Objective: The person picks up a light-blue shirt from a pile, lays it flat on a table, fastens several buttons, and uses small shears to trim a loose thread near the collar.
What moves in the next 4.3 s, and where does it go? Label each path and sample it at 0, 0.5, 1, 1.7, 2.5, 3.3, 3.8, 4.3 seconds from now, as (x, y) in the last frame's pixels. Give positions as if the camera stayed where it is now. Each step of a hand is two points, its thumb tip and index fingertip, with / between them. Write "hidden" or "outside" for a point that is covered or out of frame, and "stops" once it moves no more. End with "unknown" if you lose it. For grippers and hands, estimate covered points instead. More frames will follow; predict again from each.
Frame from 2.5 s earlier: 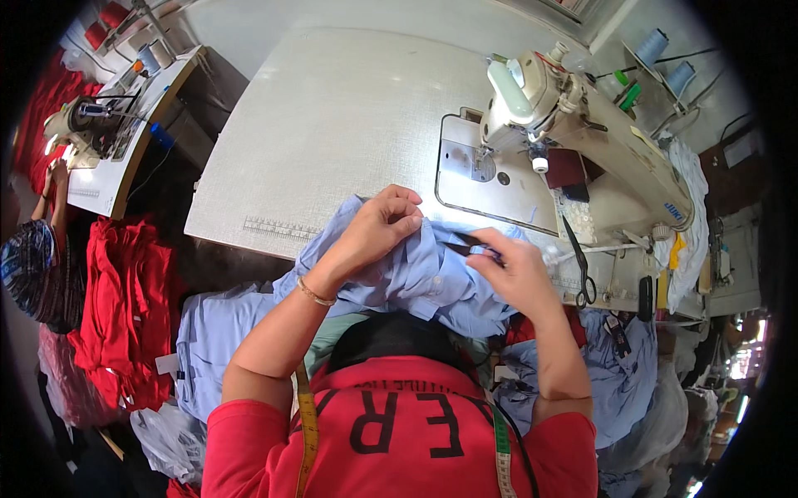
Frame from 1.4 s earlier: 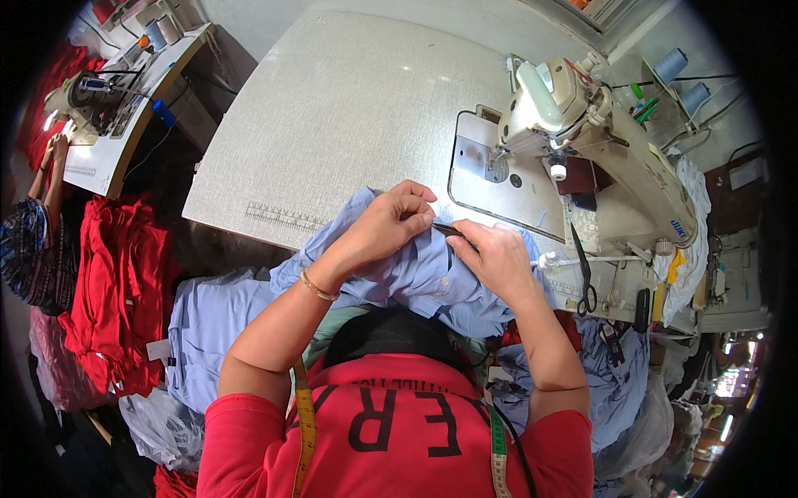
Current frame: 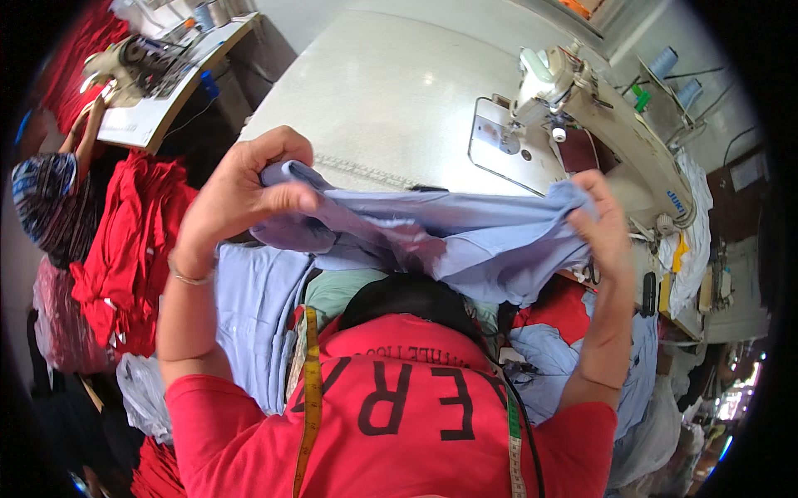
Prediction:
light-blue button shirt: (424, 234) (207, 221) (98, 304) (221, 344) (224, 326) (265, 278) stops
light-blue shirt with navy hang tags: (574, 367) (574, 367) (574, 367) (574, 367) (574, 367) (574, 367) (574, 367) (620, 377)
right hand: (564, 215)/(566, 189) outside (244, 40)/(218, 26) (257, 207)/(247, 207) (290, 277)/(283, 281) (436, 262)/(427, 253) (581, 420)/(590, 420) (612, 418)/(611, 438)

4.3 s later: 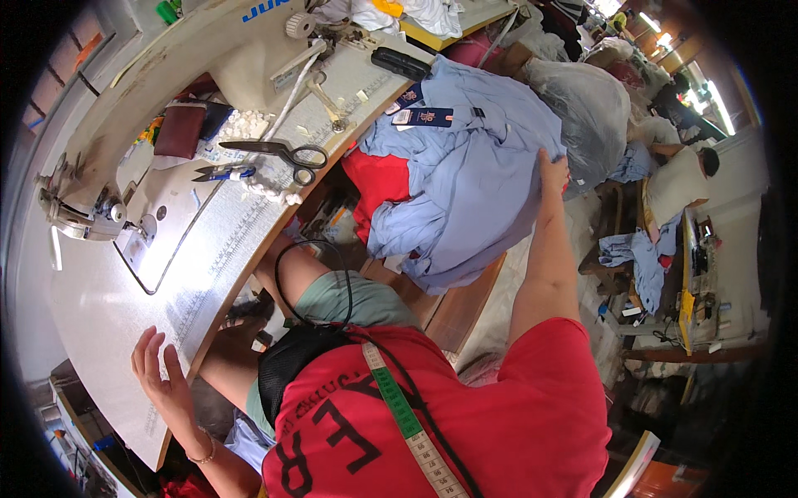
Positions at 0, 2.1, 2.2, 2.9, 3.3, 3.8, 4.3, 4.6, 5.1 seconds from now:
light-blue shirt with navy hang tags: (474, 168) (37, 266) (18, 259) (148, 334) (159, 337) (164, 329) stops

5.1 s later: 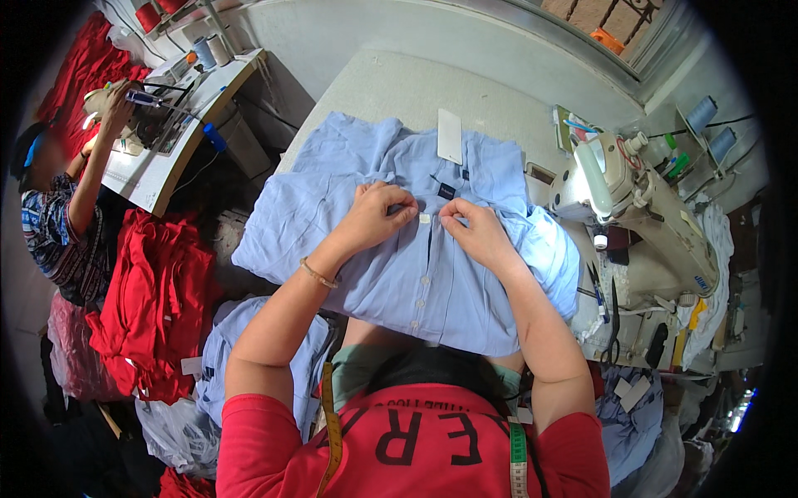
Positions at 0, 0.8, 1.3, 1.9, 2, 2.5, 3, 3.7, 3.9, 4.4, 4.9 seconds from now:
left hand: (412, 214)/(412, 212) (412, 253)/(422, 231) (425, 330)/(435, 303) (433, 320)/(432, 288) (432, 317)/(432, 290) (427, 315)/(433, 293) (418, 257)/(416, 246) (417, 237)/(414, 232) (417, 234)/(413, 231) (414, 233)/(410, 231) (312, 235)/(315, 237)
right hand: (447, 220)/(446, 215) (444, 218)/(444, 216) (442, 222)/(443, 216) (435, 224)/(438, 223) (435, 222)/(438, 222) (433, 217)/(434, 217) (431, 234)/(431, 228) (426, 224)/(426, 229) stops

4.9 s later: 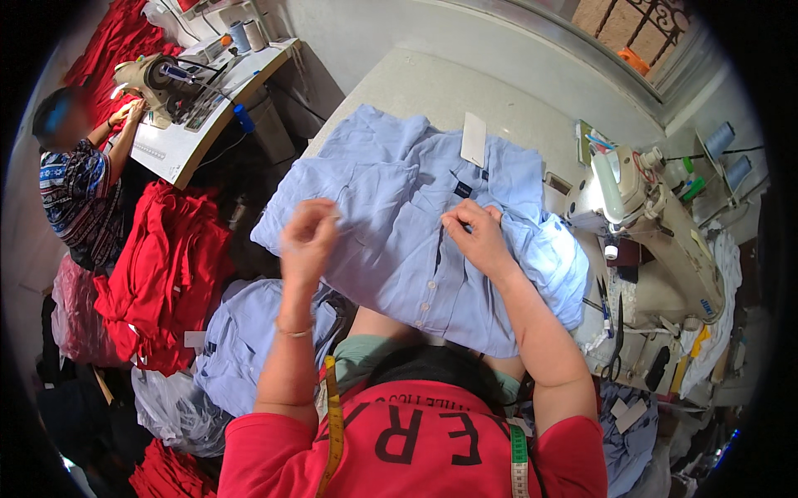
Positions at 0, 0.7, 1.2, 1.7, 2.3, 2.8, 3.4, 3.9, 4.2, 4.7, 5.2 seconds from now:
left hand: (333, 219)/(336, 221) (339, 245)/(347, 239) (325, 277)/(335, 265) (427, 342)/(437, 308) (431, 332)/(434, 297) (442, 326)/(434, 298) (427, 290)/(431, 269) (436, 268)/(425, 224) (421, 258)/(418, 221) (387, 279)/(391, 258) (293, 254)/(297, 239)
right hand: (447, 223)/(446, 226) (503, 248)/(496, 241) (529, 320)/(527, 310) (464, 255)/(459, 239) (451, 237)/(456, 230) (452, 226)/(456, 227) (463, 230)/(463, 219) (445, 276)/(449, 244) (455, 268)/(454, 239) (466, 296)/(468, 262) (529, 354)/(553, 345)

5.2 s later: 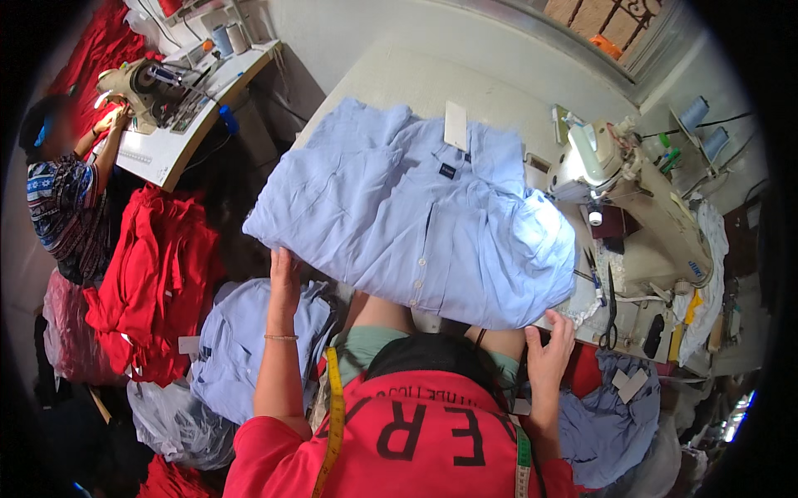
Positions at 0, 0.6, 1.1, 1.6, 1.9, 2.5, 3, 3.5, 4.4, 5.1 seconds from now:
light-blue shirt with navy hang tags: (415, 218) (412, 227) (296, 310) (146, 326) (242, 363) (261, 366) stops
left hand: (285, 248)/(287, 235) (253, 234)/(261, 225) (126, 342)/(132, 313) (84, 452)/(81, 442) (251, 466)/(246, 461) (268, 348)/(260, 336) (251, 368)/(242, 366) (247, 367)/(239, 370) (254, 365)/(245, 361) (255, 354)/(251, 354)
right hand: (526, 328)/(548, 318) (537, 315)/(544, 303) (570, 285)/(589, 224) (197, 235)/(179, 226) (317, 300)/(304, 302) (327, 377)/(303, 376) (269, 322)/(263, 319) (256, 329)/(254, 324) (278, 361)/(264, 355) (292, 376)/(284, 375)

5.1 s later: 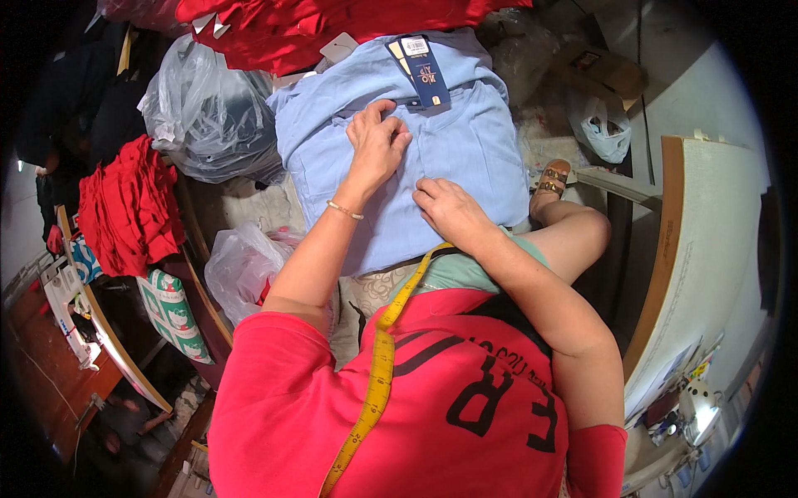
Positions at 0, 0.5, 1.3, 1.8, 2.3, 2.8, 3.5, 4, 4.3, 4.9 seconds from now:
left hand: (408, 138)/(402, 132) (411, 137)/(407, 129) (422, 133)/(416, 128) (417, 128)/(413, 116) (441, 192)/(444, 162) (421, 139)/(428, 115) (418, 143)/(418, 118) (434, 224)/(441, 200) (439, 229)/(442, 204) (407, 185)/(405, 170)
right hand: (428, 209)/(419, 197) (429, 215)/(414, 198) (431, 226)/(417, 207) (436, 225)/(415, 205) (434, 231)/(419, 208) (434, 232)/(415, 202) (436, 230)/(416, 198) (500, 224)/(494, 199) (590, 328)/(594, 304) (581, 347)/(587, 326)

